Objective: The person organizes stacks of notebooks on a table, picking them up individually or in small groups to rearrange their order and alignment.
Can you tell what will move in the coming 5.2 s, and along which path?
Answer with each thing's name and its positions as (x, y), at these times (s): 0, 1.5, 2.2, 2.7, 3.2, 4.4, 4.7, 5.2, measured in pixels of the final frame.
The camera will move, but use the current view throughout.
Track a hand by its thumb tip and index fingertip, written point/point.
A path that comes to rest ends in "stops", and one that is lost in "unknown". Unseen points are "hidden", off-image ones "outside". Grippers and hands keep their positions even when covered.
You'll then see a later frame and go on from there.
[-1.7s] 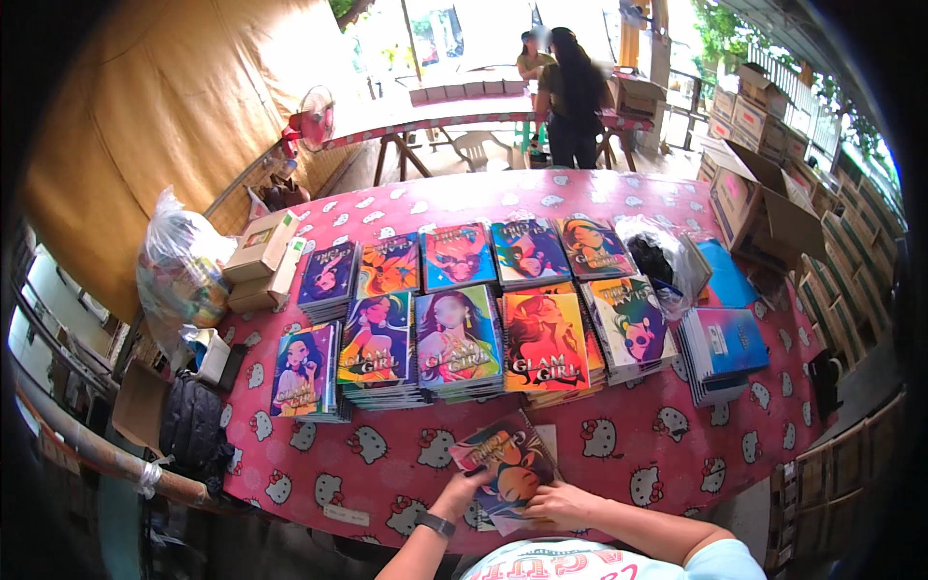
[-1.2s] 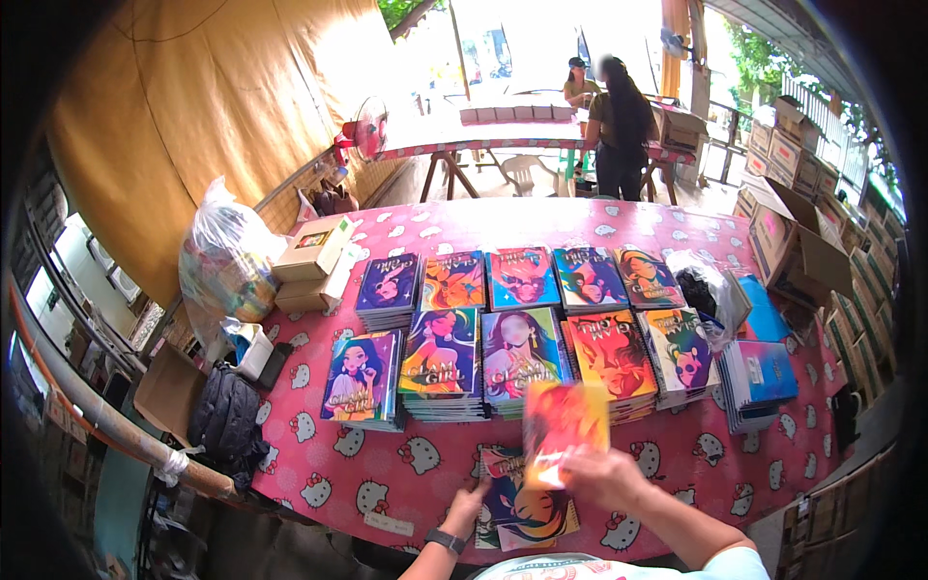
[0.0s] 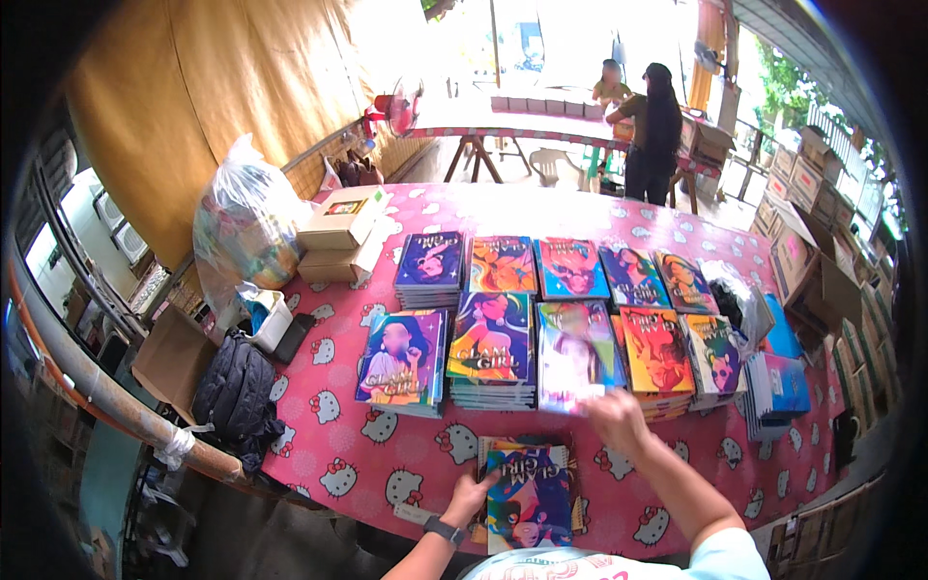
collated bundle of assorted notebooks: (531, 496) (473, 498) (455, 488) (455, 495) (455, 492) (456, 486) (457, 486) (501, 490)
navy rainbow notebook: (490, 336) (469, 501) (446, 486) (448, 495) (450, 491) hidden hidden hidden
orange Glam Girl notebook: (502, 265) (502, 265) (474, 419) (532, 456) (510, 400) hidden hidden hidden
navy rainbow notebook: hidden (487, 341) (478, 359) (498, 345) stops
purple blue-haired girl notebook: (400, 357) (400, 357) (400, 357) (400, 357) (400, 357) (444, 477) (438, 475) hidden
dark purple notebook: (429, 260) (429, 260) (429, 260) (429, 260) (429, 260) (426, 257) (421, 292) (499, 484)
left hand: (497, 470)/(494, 462) (437, 465)/(447, 465) (415, 467)/(418, 457) (437, 482)/(421, 460) (435, 475)/(418, 454) (427, 480)/(421, 457) (413, 480)/(419, 464) (480, 491)/(478, 474)
right hand: (592, 418)/(582, 413) (498, 434)/(483, 424) (446, 421)/(431, 392) (543, 433)/(557, 413) (542, 374)/(553, 374) (454, 291)/(449, 268) (466, 312)/(453, 303) (532, 506)/(551, 471)

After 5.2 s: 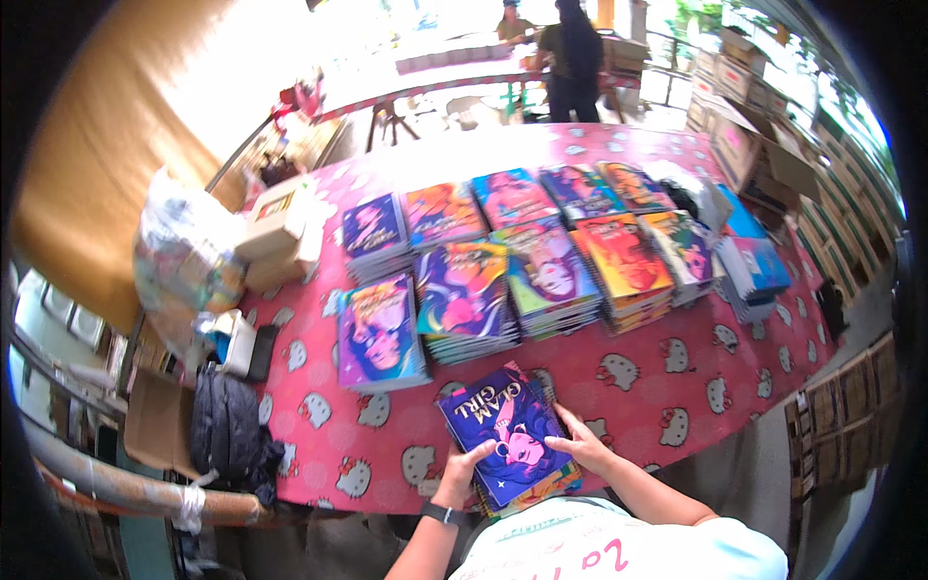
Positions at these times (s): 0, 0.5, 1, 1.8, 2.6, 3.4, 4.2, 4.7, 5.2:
collated bundle of assorted notebooks: (510, 436) (646, 394) (652, 393) (648, 383) (629, 398) (628, 386) (568, 422) (544, 400) (545, 417)
dark purple notebook: (508, 431) (662, 380) (665, 379) hidden hidden hidden hidden hidden hidden
cream and yellow notebook: (682, 249) (680, 249) (702, 286) (650, 388) hidden hidden hidden hidden hidden
orange-faced girl notebook: (635, 187) (635, 187) (635, 187) (622, 188) (620, 397) hidden hidden hidden hidden
red and yellow notebook: (622, 257) (622, 257) (622, 257) (622, 257) (618, 263) (621, 390) hidden hidden hidden
blue and teal notebook: (581, 193) (581, 193) (581, 193) (581, 193) (581, 193) (571, 191) (556, 438) hidden hidden
green and lilac notebook: (544, 267) (544, 267) (544, 267) (544, 267) (544, 267) (544, 267) (545, 272) (538, 411) (540, 429)
pink and blue notebook: (513, 199) (513, 199) (513, 199) (513, 199) (513, 199) (513, 199) (513, 199) (511, 196) (546, 285)
left hand: (491, 445)/(483, 429) (629, 393)/(617, 385) (620, 386)/(611, 390) (621, 389)/(608, 381) (592, 397)/(566, 393) (603, 409)/(586, 395) (526, 423)/(511, 412) (516, 418)/(517, 410) (478, 420)/(499, 409)
right hand: (547, 442)/(553, 402) (692, 290)/(686, 266) (713, 322)/(712, 311) (610, 219)/(611, 197) (641, 304)/(634, 296) (564, 222)/(562, 201) (584, 309)/(579, 302) (521, 216)/(518, 201) (578, 303)/(569, 297)

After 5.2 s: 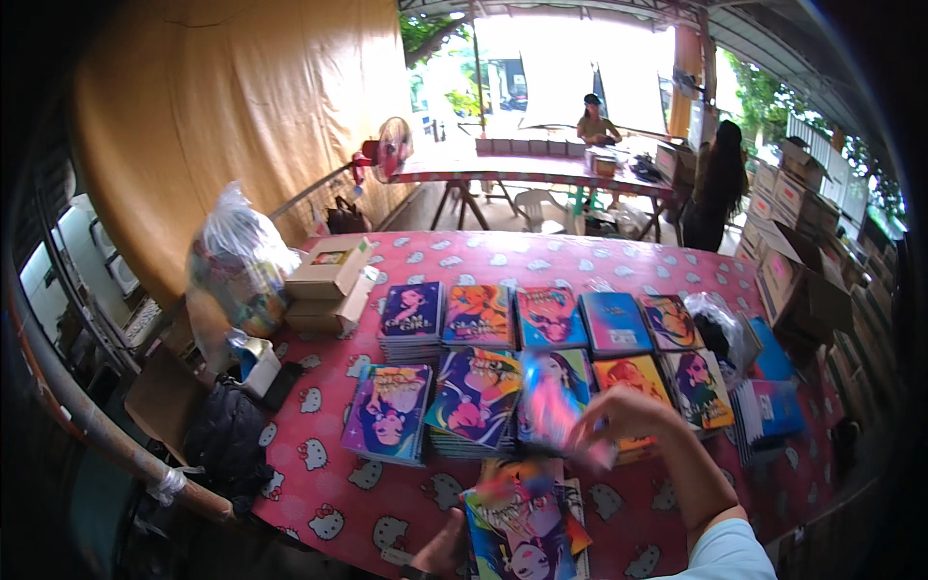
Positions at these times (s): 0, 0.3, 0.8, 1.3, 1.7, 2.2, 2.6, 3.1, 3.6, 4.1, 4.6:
collated bundle of assorted notebooks: (525, 525) (535, 538) (536, 526) (525, 527) (527, 494) (527, 505) (534, 516) (539, 493) (535, 526) (579, 537) (605, 530)
navy rainbow notebook: (478, 394) (486, 390) (537, 519) (525, 533) (530, 501) hidden hidden hidden hidden hidden hidden
pink and blue notebook: (563, 410) (554, 539) hidden hidden hidden hidden hidden hidden hidden hidden hidden
orange Glam Girl notebook: (478, 315) (478, 315) (478, 315) (478, 315) (499, 312) (525, 508) hidden hidden hidden hidden hidden
purple blue-haired girl notebook: (389, 410) (389, 410) (389, 410) (389, 410) (389, 410) (403, 416) (535, 520) (538, 502) hidden hidden hidden
dark purple notebook: (412, 310) (412, 310) (412, 310) (412, 310) (412, 310) (412, 310) (412, 310) (453, 318) (539, 531) (581, 542) (604, 536)
cream and yellow notebook: (699, 389) (699, 389) (699, 389) (699, 389) (699, 389) (699, 389) (699, 389) (699, 389) (699, 389) (699, 389) (717, 406)
left hand: (464, 509)/(488, 505) (502, 522)/(499, 507) (498, 533)/(463, 499) (502, 526)/(467, 494) (464, 491)/(415, 454) (422, 444)/(428, 419) (522, 450)/(525, 428) (463, 349)/(467, 340) (469, 492)/(447, 466) (531, 539)/(530, 515) (625, 445)/(621, 429)
right hand: (584, 434)/(578, 427) (485, 453)/(487, 403) (583, 511)/(579, 476) (554, 436)/(578, 393) (508, 336)/(510, 331) (553, 525)/(549, 491) (558, 507)/(582, 457) (577, 490)/(587, 454) (586, 494)/(595, 467) (608, 536)/(608, 501) (710, 445)/(707, 436)

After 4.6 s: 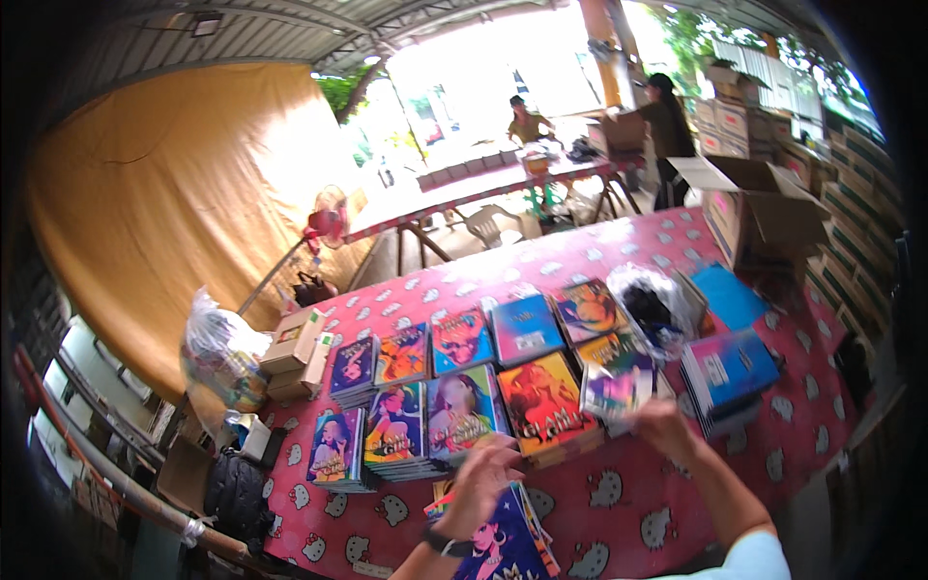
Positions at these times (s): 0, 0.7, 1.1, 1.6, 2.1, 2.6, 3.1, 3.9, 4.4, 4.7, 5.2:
collated bundle of assorted notebooks: (496, 536) (486, 544) (475, 529) (479, 527) (489, 532) (487, 531) (488, 527) (476, 536) (474, 537) (477, 535) (479, 524)
cream and yellow notebook: (624, 391) (480, 547) (469, 532) (468, 525) hidden hidden hidden hidden hidden hidden hidden
orange-faced girl notebook: (587, 309) (587, 309) (584, 311) (514, 398) (484, 532) (485, 528) (485, 527) hidden hidden hidden hidden
cream notebook with blue back: hidden (615, 380) (615, 380) (633, 401) (667, 525) (650, 433) (621, 374) stops
red and yellow notebook: (547, 402) (547, 402) (547, 402) (547, 402) (547, 402) (547, 402) (547, 402) (464, 541) (479, 535) hidden hidden
teal notebook with blue back: (525, 328) (525, 328) (525, 328) (525, 328) (525, 328) (525, 328) (525, 328) (522, 325) (517, 467) (471, 527) (479, 518)
left hand: (494, 455)/(502, 439) (464, 566)/(430, 555) (457, 559)/(424, 538) (437, 541)/(422, 521) (459, 550)/(423, 513) (447, 502)/(430, 475) (426, 509)/(411, 490) (435, 546)/(426, 534) (448, 533)/(428, 518) (449, 531)/(432, 515) (441, 533)/(429, 521)
right hand: (631, 432)/(624, 425) (607, 301)/(606, 304) (583, 344)/(587, 311) (546, 449)/(541, 439) (657, 488)/(683, 453) (673, 447)/(676, 433) (605, 411)/(602, 386) (528, 359)/(518, 342) (513, 396)/(496, 379) (461, 506)/(441, 477) (489, 420)/(484, 407)

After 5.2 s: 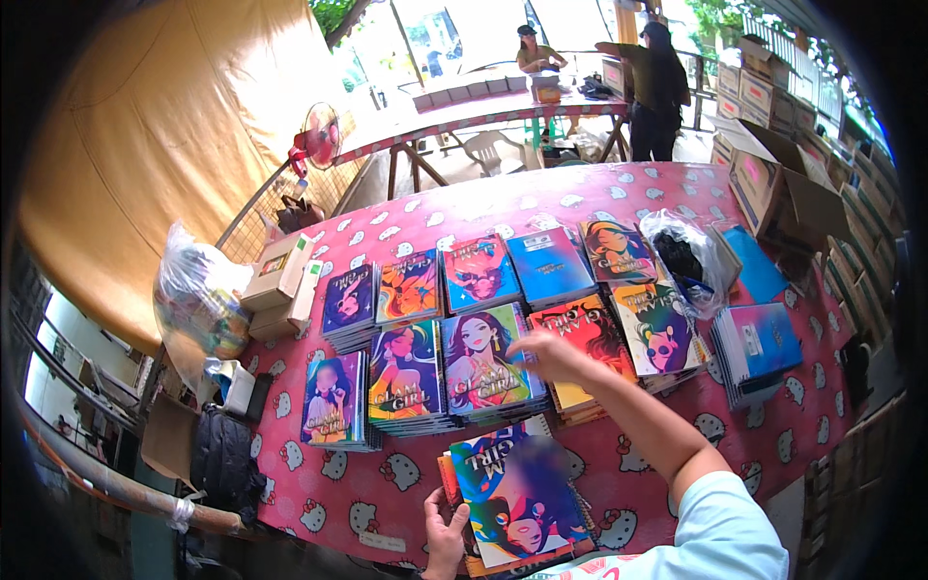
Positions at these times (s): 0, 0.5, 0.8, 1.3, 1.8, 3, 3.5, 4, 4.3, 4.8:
collated bundle of assorted notebooks: (515, 496) (514, 494) (509, 497) (513, 516) (503, 512) (500, 494) (507, 503) (521, 507) (521, 507) (511, 482)
green and lilac notebook: (489, 358) (489, 358) (483, 360) (491, 493) (498, 517) hidden hidden hidden hidden hidden
pink and blue notebook: (478, 273) (478, 273) (478, 273) (478, 273) (477, 274) (504, 446) (509, 442) hidden hidden hidden
navy rainbow notebook: (406, 370) (406, 370) (406, 370) (406, 370) (406, 370) (505, 501) (512, 505) hidden hidden hidden
orange Glam Girl notebook: (407, 287) (407, 287) (407, 287) (407, 287) (407, 287) (407, 287) (415, 282) (506, 500) (515, 481) hidden
purple blue-haired girl notebook: (332, 399) (332, 399) (332, 399) (332, 399) (332, 399) (332, 399) (332, 399) (328, 404) (358, 397) (500, 493)
left hand: (465, 504)/(448, 488) (468, 503)/(450, 486) (469, 505)/(451, 487) (410, 487)/(421, 463) (484, 499)/(438, 464) (465, 499)/(446, 459) (461, 492)/(442, 462) (311, 421)/(291, 420) (329, 431)/(324, 422) (347, 341)/(345, 322)
right hand: (515, 368)/(509, 352) (506, 307)/(506, 275) (476, 404)/(459, 367) (512, 472)/(490, 464) (502, 284)/(497, 283) (413, 348)/(406, 333) (454, 276)/(441, 273) (530, 495)/(518, 468) (537, 462)/(550, 406) (510, 513)/(502, 486)

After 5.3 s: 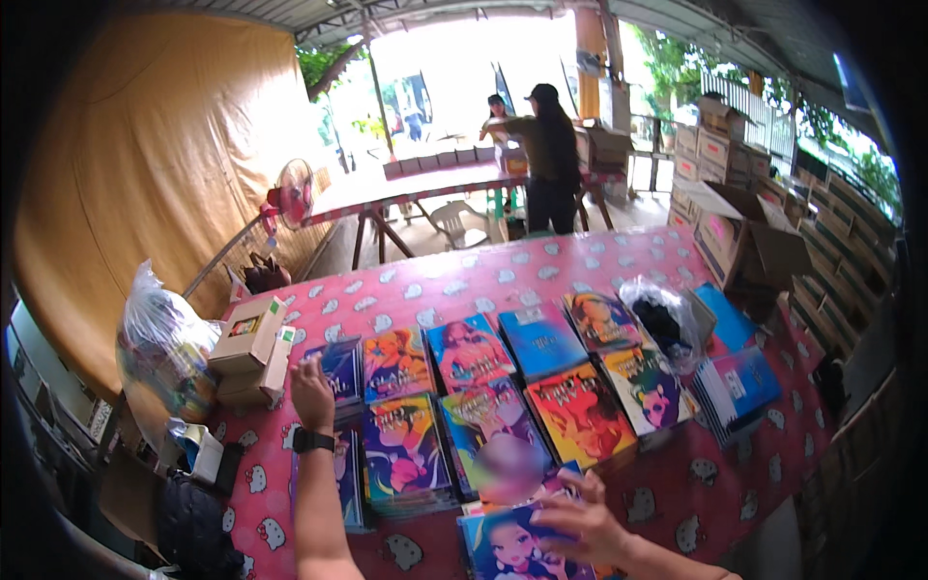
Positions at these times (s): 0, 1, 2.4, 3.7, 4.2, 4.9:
collated bundle of assorted notebooks: (525, 544) (541, 566) (772, 476) (767, 349) (780, 338) (780, 338)
cream notebook with blue back: (647, 390) (647, 390) (647, 390) (647, 390) (647, 390) (668, 422)
dark purple notebook: (332, 373) (544, 570) (788, 468) (773, 341) (788, 330) (788, 330)
left hand: (317, 365)/(317, 357) (444, 552)/(473, 531) (741, 463)/(746, 470) (722, 355)/(731, 353) (693, 392)/(683, 382) (590, 482)/(598, 483)
right hand: (544, 548)/(537, 521) (583, 493)/(565, 476) (806, 477)/(786, 463) (801, 343)/(769, 351) (830, 363)/(822, 347) (670, 458)/(664, 436)

